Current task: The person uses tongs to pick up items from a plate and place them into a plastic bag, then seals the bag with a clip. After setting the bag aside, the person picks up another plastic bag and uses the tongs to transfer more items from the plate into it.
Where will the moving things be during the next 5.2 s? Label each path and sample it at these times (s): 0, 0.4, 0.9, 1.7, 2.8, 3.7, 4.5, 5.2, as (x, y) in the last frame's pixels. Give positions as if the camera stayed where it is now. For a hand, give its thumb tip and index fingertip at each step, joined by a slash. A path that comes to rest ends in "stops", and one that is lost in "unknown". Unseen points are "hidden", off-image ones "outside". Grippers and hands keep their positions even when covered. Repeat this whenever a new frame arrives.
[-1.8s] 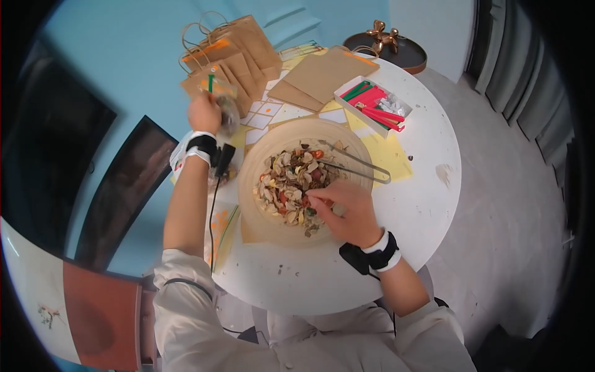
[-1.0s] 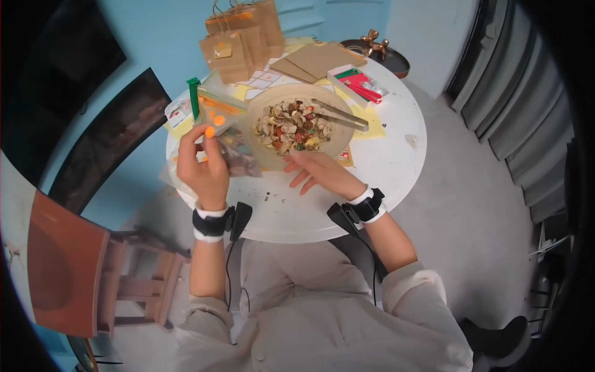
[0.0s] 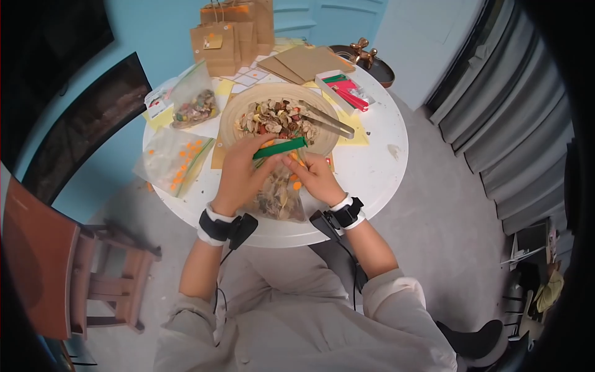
zip bag with orange dots: (279, 186) (279, 187) (281, 182) (271, 179) (275, 179) (279, 174) (277, 171) (270, 185)
green sealing clip: (279, 148) (279, 148) (277, 140) (206, 122) (232, 109) (355, 74) (359, 97) (359, 97)
left hand: (277, 159)/(271, 135) (284, 153)/(278, 139) (278, 147)/(274, 135) (217, 126)/(216, 121) (252, 118)/(247, 117) (255, 141)/(247, 118) (242, 146)/(242, 143) (270, 145)/(262, 161)
right hand: (285, 161)/(282, 165) (295, 152)/(296, 143) (296, 122)/(300, 134) (288, 149)/(282, 127) (297, 134)/(286, 134) (361, 83)/(363, 80) (296, 129)/(292, 134) (273, 152)/(268, 155)

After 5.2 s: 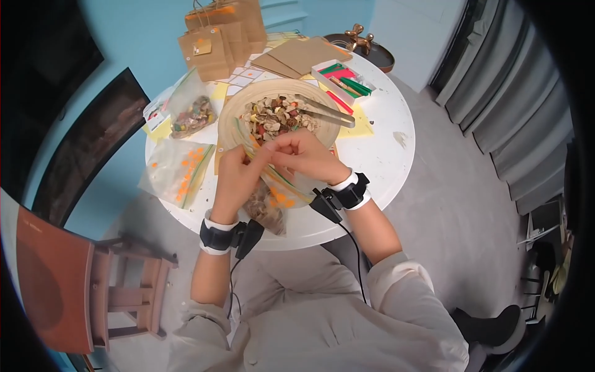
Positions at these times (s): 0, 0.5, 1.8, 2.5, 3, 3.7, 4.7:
zip bag with orange dots: (271, 189) (263, 171) (234, 150) (243, 128) (259, 119) (277, 114) (279, 74)
left hand: (266, 148)/(260, 164) (226, 150)/(233, 159) (189, 138)/(202, 140) (205, 123)/(211, 113) (259, 170)/(246, 121) (265, 128)/(258, 101) (249, 58)/(240, 46)
right hand: (269, 155)/(264, 159) (300, 118)/(294, 126) (352, 87)/(356, 79) (262, 174)/(264, 127) (285, 138)/(298, 110) (308, 108)/(311, 98) (299, 105)/(298, 101)

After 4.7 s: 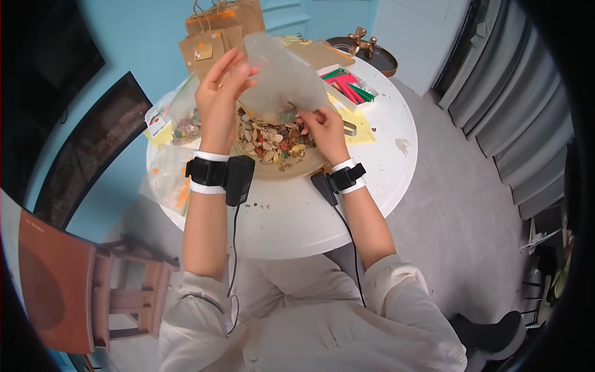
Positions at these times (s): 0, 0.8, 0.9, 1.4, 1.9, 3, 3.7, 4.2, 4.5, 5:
zip bag with orange dots: (279, 82) (287, 77) (289, 72) (293, 80) (272, 67) (268, 74) (153, 153) (159, 178) (169, 178) (178, 169)
left hand: (247, 66)/(239, 54) (254, 97)/(257, 101) (255, 96)/(254, 100) (263, 99)/(262, 100) (247, 92)/(248, 95) (244, 102)/(241, 97) (130, 147)/(134, 147) (182, 155)/(162, 136) (193, 155)/(171, 144) (190, 143)/(170, 134)
right hand: (300, 113)/(299, 108) (317, 95)/(314, 93) (321, 92)/(317, 92) (319, 88)/(310, 89) (295, 109)/(298, 97) (315, 102)/(312, 99) (216, 141)/(212, 115) (195, 216)/(189, 197) (199, 213)/(193, 192) (219, 214)/(218, 195)

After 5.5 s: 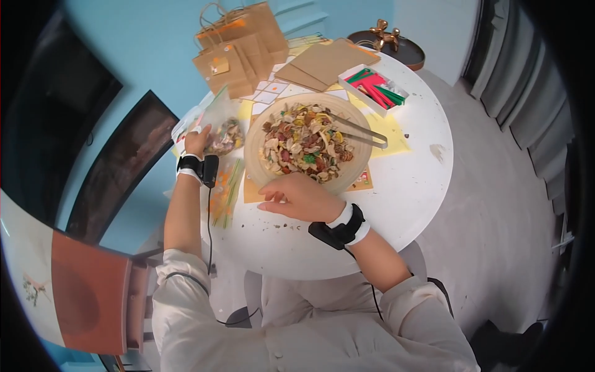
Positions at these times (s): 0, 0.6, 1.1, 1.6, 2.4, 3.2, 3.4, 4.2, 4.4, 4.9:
clear zip bag with green seal: (221, 126) (250, 178) (314, 215) (306, 212) (304, 214) (312, 216) (307, 212) (306, 208) (306, 209) (291, 221)
pale pink sealing clip: hidden hidden (282, 163) (279, 157) (270, 163) (316, 154) (369, 87) (380, 106) (377, 120) (377, 120)
left hand: (209, 124)/(201, 131) (216, 161)/(218, 156) (289, 198)/(283, 191) (283, 164)/(280, 153) (273, 166)/(275, 157) (305, 161)/(313, 160) (267, 160)/(276, 154) (278, 216)/(276, 205) (282, 209)/(279, 205) (258, 201)/(250, 208)
right hand: (263, 210)/(265, 198) (307, 130)/(298, 150) (316, 176)/(295, 149) (306, 169)/(290, 142) (303, 179)/(306, 170) (322, 153)/(319, 141) (373, 90)/(374, 86) (375, 97)/(376, 100) (325, 156)/(337, 157) (312, 180)/(313, 179)

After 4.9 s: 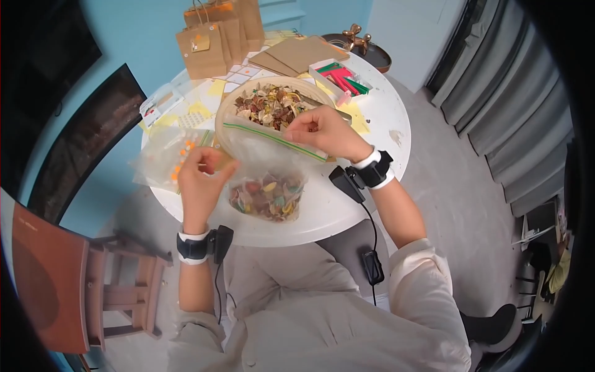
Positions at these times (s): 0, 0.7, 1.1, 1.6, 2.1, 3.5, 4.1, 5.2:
clear zip bag with green seal: (267, 172) (271, 171) (272, 153) (283, 104) (278, 73) (258, 62) (271, 55) (259, 63)
left hand: (233, 157)/(224, 164) (239, 156)/(235, 175) (231, 128)/(240, 146) (232, 141)/(241, 100) (266, 88)/(257, 64) (259, 76)/(247, 81) (261, 71)/(255, 74) (232, 67)/(228, 68)
right hand: (287, 137)/(286, 139) (300, 117)/(300, 121) (288, 216)/(273, 167) (316, 137)/(306, 125) (323, 80)/(312, 86) (280, 92)/(283, 82) (296, 73)/(296, 81) (295, 72)/(305, 78)

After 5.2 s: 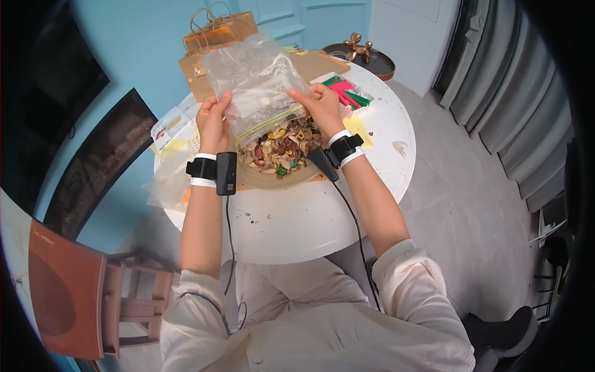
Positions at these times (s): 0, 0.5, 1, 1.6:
zip bag with orange dots: (172, 183) (172, 183) (172, 183) (181, 168)
clear zip bag with green seal: (255, 88) (209, 87) (180, 169) (181, 160)
left hand: (229, 94)/(226, 95) (190, 111)/(184, 113) (174, 177)/(146, 170) (184, 177)/(187, 163)
right hand: (290, 95)/(301, 99) (300, 100)/(308, 91) (310, 125)/(313, 112) (323, 124)/(326, 111)

